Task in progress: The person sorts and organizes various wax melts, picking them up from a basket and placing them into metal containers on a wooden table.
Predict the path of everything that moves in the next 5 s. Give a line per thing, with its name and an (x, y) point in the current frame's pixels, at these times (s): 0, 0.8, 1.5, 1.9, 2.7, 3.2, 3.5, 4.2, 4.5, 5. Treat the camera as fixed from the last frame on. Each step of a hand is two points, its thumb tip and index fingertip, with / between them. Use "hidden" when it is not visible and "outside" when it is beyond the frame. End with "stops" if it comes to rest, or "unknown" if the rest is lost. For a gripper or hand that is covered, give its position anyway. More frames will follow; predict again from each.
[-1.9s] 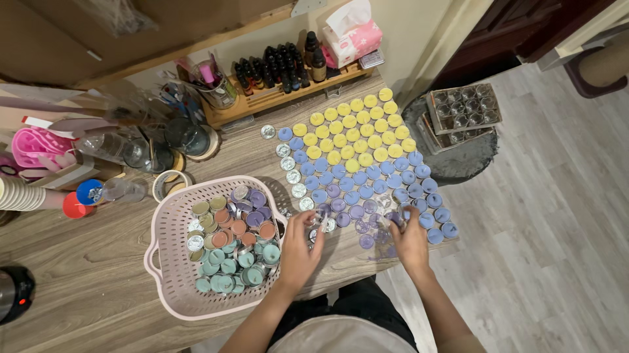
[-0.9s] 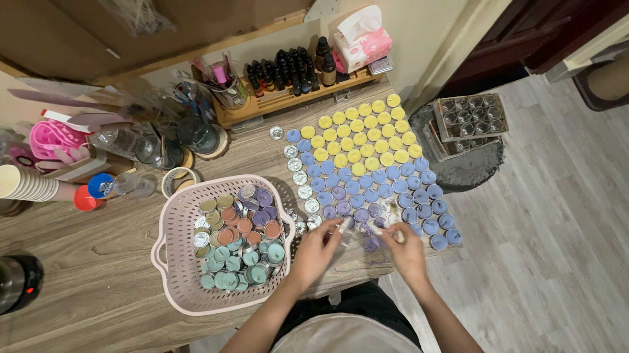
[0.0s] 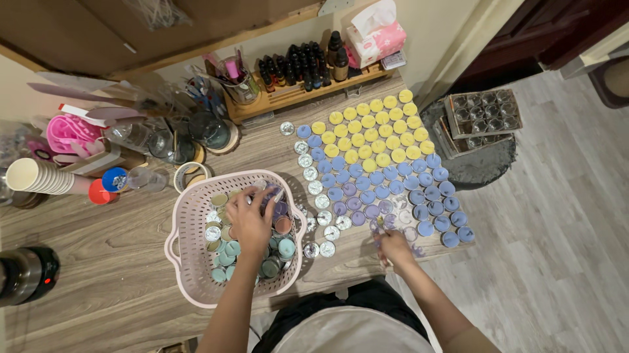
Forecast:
left hand: (273, 203)/(270, 192) (274, 215)/(263, 200) (307, 213)/(299, 196) (338, 216)/(328, 196) (345, 221)/(320, 184) (257, 200)/(253, 193) (260, 213)/(250, 199) (298, 224)/(290, 207) (280, 225)/(270, 209) (261, 217)/(278, 219)
right hand: (383, 238)/(376, 238) (383, 236)/(373, 239) (388, 232)/(379, 236) (383, 223)/(388, 222) (349, 213)/(344, 219) (374, 237)/(372, 242) (362, 249)/(363, 254) (365, 234)/(371, 229) (354, 216)/(359, 211) (269, 208)/(273, 209)

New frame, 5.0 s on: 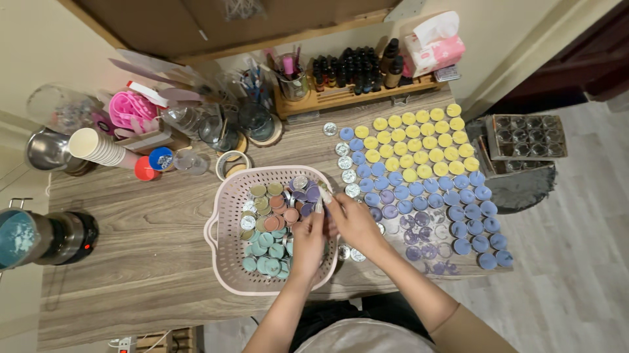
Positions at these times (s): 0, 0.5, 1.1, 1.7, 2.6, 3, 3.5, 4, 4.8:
left hand: (318, 211)/(333, 216) (316, 216)/(305, 201) (331, 222)/(325, 197) (272, 207)/(256, 193) (219, 222)/(205, 212) (251, 218)/(239, 204) (277, 216)/(276, 203) (278, 220)/(275, 210) (305, 221)/(301, 208)
right hand: (330, 203)/(330, 205) (402, 257)/(402, 243) (391, 244)/(385, 246) (388, 204)/(400, 213) (392, 226)/(410, 216) (393, 231)/(417, 222) (365, 217)/(375, 214) (380, 213)/(387, 212) (391, 228)/(387, 229)

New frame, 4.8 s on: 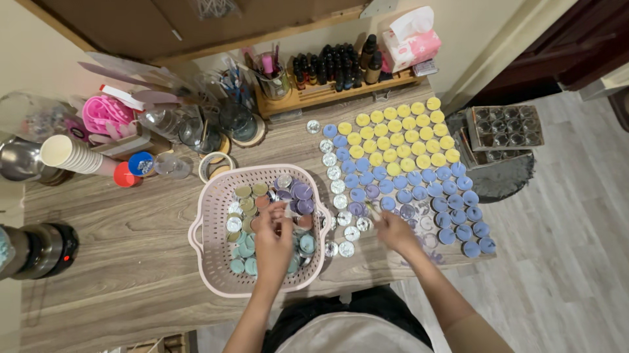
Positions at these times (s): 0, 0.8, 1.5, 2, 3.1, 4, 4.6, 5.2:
purple tealight: (357, 209) (337, 204) hidden hidden hidden hidden hidden hidden
left hand: (287, 218)/(283, 205) (283, 220)/(279, 210) (308, 203)/(286, 184) (297, 210)/(275, 192) (286, 205)/(272, 183) (399, 228)/(390, 195) (399, 212)/(379, 200) (389, 206)/(378, 204)
right hand: (376, 220)/(372, 222) (344, 202)/(352, 200) (377, 216)/(375, 223) (380, 214)/(372, 217) (295, 182)/(309, 172) (412, 229)/(402, 229) (408, 198)/(416, 194) (426, 203)/(425, 201)

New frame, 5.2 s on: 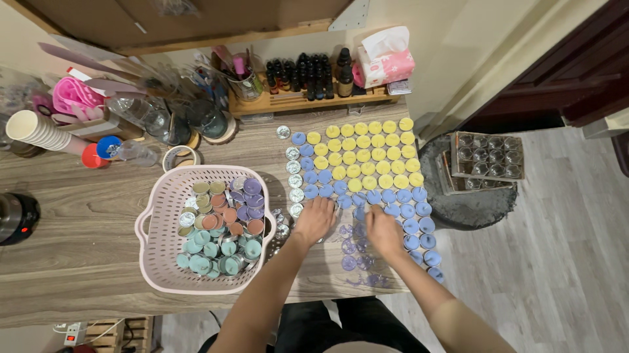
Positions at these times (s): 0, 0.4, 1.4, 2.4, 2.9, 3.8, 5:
blue tealight: hidden hidden (354, 212) (201, 185) (205, 174) stops
left hand: (334, 213)/(325, 210) (331, 226)/(326, 219) (348, 257)/(341, 234) (190, 188)/(170, 172) (172, 203)/(154, 185) (287, 216)/(282, 191) (304, 221)/(295, 198)
right hand: (369, 215)/(371, 214) (369, 240)/(369, 246) (365, 228)/(373, 230) (242, 206)/(249, 203) (193, 173)/(204, 172) (312, 219)/(308, 225) (324, 221)/(320, 224)

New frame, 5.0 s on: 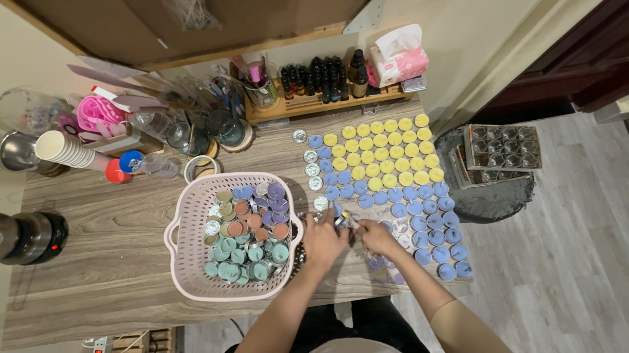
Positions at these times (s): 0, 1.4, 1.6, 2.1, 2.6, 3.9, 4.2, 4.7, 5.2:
white speckled tealight: (320, 203) (302, 196) stops
blue tealight: hidden (325, 190) (325, 190) (325, 190) (311, 189) hidden (222, 207) (225, 172) (221, 185)
left hand: (343, 229)/(330, 206) (328, 223)/(321, 207) (271, 219)/(277, 210) (224, 195)/(223, 181) (263, 178)/(257, 157) (232, 202)/(242, 208) (203, 199)/(217, 202) (207, 178)/(205, 166) (226, 186)/(219, 169)
right hand: (359, 227)/(354, 230) (353, 225)/(348, 232) (359, 222)/(352, 229) (327, 207)/(325, 213) (326, 204)/(327, 202) (268, 189)/(276, 195) (276, 186)/(284, 191) (334, 204)/(330, 207) (326, 191)/(335, 191)

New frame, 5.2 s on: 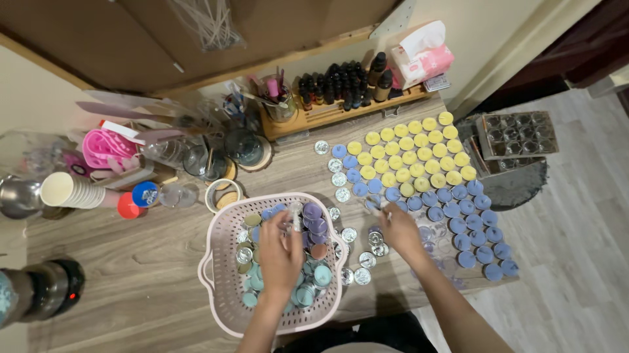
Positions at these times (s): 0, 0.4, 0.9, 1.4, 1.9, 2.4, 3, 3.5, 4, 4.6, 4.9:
pink plastic basket: (273, 265) (273, 265) (273, 265) (273, 265) (282, 277) (266, 287) stops
white speckled tealight: (335, 165) (335, 165) (335, 165) (335, 165) (335, 165) (335, 165) (335, 165) (335, 165) (335, 165) (320, 165) hidden
white speckled tealight: (379, 249) (379, 249) (379, 249) (379, 249) (379, 249) (379, 249) (380, 256) (360, 219) hidden hidden hidden
blue tealight: (274, 223) (270, 234) (265, 247) stops
left hand: (296, 230)/(287, 213) (299, 238)/(288, 224) (399, 273)/(380, 253) (390, 250)/(372, 236) (369, 235)/(356, 230) (366, 287)/(349, 277) (393, 271)/(359, 243) (377, 224)/(359, 209) (342, 186)/(320, 178) (336, 181)/(323, 167) (351, 164)/(344, 145)
right hand: (378, 213)/(385, 212) (368, 211)/(380, 202) (363, 215)/(382, 208) (435, 243)/(446, 241) (426, 244)/(431, 241) (407, 246)/(409, 247) (391, 229)/(389, 232) (441, 241)/(439, 243) (438, 233)/(437, 235) (437, 230)/(435, 229) (424, 213)/(426, 205)

